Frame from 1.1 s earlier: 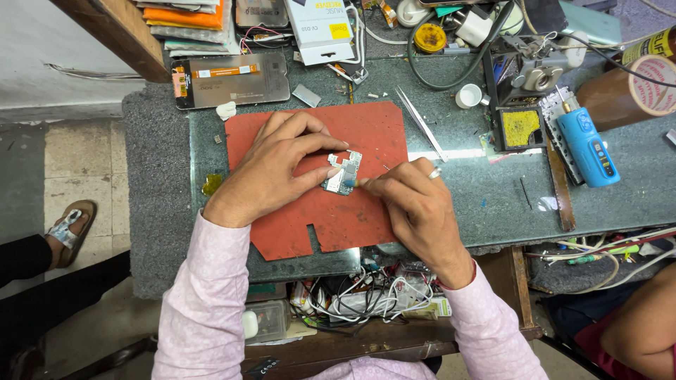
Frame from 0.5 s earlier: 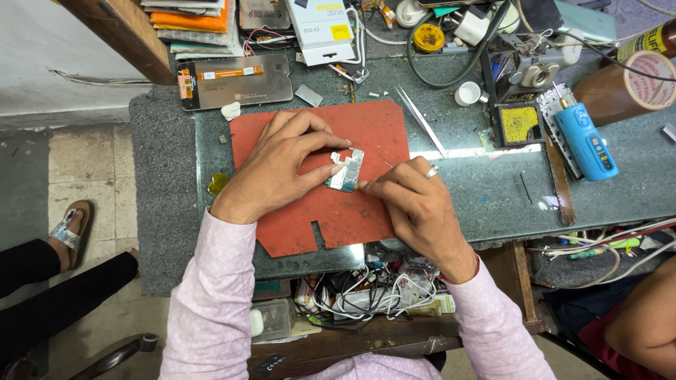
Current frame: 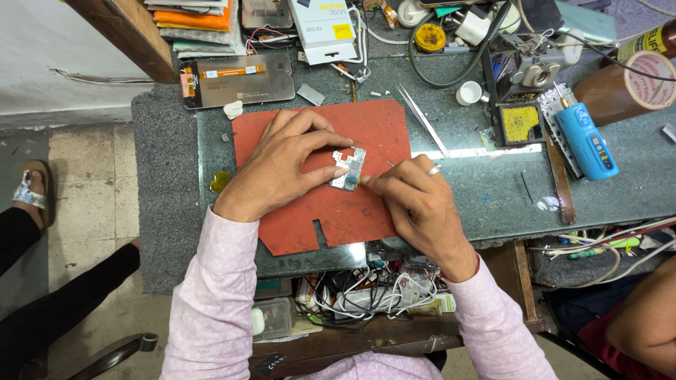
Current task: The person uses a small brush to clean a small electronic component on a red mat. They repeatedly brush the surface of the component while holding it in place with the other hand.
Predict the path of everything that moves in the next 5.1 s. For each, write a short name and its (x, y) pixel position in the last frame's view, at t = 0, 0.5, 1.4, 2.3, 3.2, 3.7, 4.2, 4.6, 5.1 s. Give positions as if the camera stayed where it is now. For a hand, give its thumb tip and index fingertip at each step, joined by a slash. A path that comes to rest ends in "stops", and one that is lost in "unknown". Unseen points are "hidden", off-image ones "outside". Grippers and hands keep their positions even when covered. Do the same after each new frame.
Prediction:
small brush with blue bristles: (358, 180) (362, 174) (358, 182) (361, 169) (366, 165) (359, 170) (357, 172) (357, 173) (365, 161)
right hand: (385, 192)/(366, 181) (389, 185)/(375, 175) (383, 190)/(366, 182) (384, 178)/(373, 171) (380, 178)/(375, 169) (376, 184)/(367, 172) (381, 187)/(367, 175) (391, 185)/(369, 172) (393, 180)/(374, 165)

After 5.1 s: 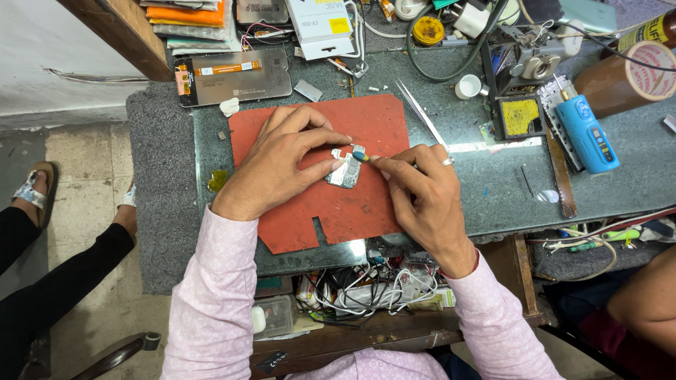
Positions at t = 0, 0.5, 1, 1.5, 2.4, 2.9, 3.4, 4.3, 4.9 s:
small brush with blue bristles: (364, 157) (360, 162) (356, 172) (361, 164) (357, 168) stops

